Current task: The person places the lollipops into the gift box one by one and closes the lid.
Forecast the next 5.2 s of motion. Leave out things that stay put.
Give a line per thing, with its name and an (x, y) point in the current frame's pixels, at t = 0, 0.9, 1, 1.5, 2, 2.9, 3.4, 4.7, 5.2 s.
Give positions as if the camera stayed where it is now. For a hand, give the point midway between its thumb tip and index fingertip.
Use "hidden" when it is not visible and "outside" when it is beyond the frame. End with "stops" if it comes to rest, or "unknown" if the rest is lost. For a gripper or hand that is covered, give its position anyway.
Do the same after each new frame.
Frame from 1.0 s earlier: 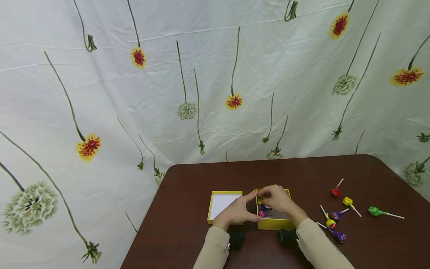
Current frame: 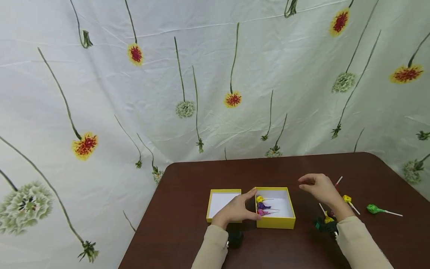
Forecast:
red lollipop: (337, 190) (339, 190) (340, 191) (344, 191) (340, 185) (315, 178) (299, 184) (261, 203) (260, 205)
right hand: (290, 184) (330, 187) (330, 188) (335, 189) (330, 183) (303, 178) (287, 183) (250, 203) (250, 205)

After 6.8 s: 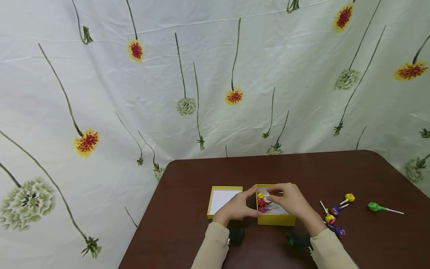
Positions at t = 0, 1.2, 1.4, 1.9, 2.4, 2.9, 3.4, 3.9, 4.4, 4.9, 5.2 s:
yellow lollipop: (349, 198) (349, 198) (349, 197) (349, 198) (352, 199) (351, 195) (340, 189) (329, 185) (315, 184) (299, 186) (290, 188)
right hand: (259, 195) (344, 192) (343, 192) (342, 194) (343, 196) (340, 190) (329, 184) (318, 182) (303, 182) (288, 185) (279, 188)

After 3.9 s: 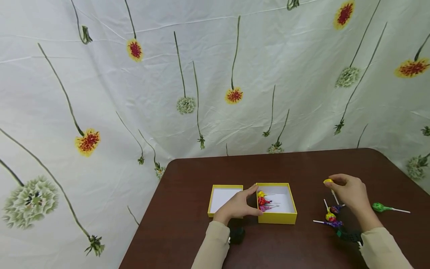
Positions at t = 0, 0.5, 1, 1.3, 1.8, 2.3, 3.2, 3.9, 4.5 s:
yellow lollipop: (329, 183) (315, 182) (299, 185) (290, 187) (274, 195) (266, 203) (263, 207) stops
right hand: (318, 180) (303, 180) (288, 183) (279, 186) (263, 195) (256, 202) (253, 207) (253, 208) (256, 204)

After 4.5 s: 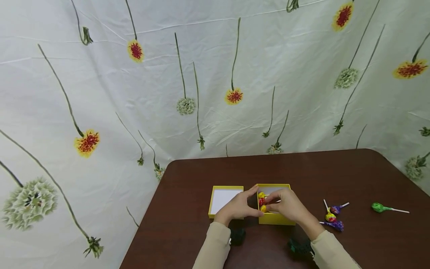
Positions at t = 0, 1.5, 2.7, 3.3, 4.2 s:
purple lollipop: (337, 209) (335, 209) (336, 208) (335, 207) (327, 201)
right hand: (256, 205) (322, 203) (322, 208) (322, 207) (315, 200)

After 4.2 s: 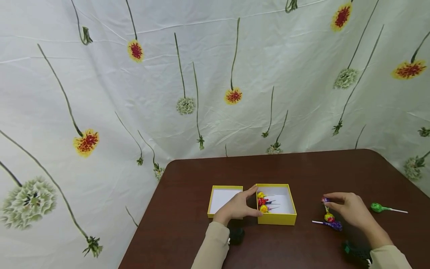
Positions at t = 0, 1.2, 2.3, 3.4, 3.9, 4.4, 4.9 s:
purple lollipop: (326, 201) (296, 190) (269, 188) (263, 194) stops
right hand: (314, 200) (286, 191) (259, 188) (254, 193) stops

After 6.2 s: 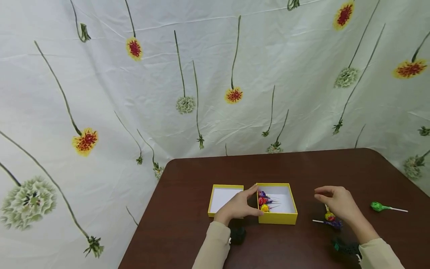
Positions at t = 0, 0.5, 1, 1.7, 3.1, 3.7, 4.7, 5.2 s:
yellow and red lollipop: (329, 216) (329, 216) (328, 217) (327, 216) (311, 205) (284, 195) (281, 209) (281, 209)
right hand: (305, 193) (317, 209) (318, 213) (315, 216) (300, 205) (274, 195) (263, 201) (276, 197)

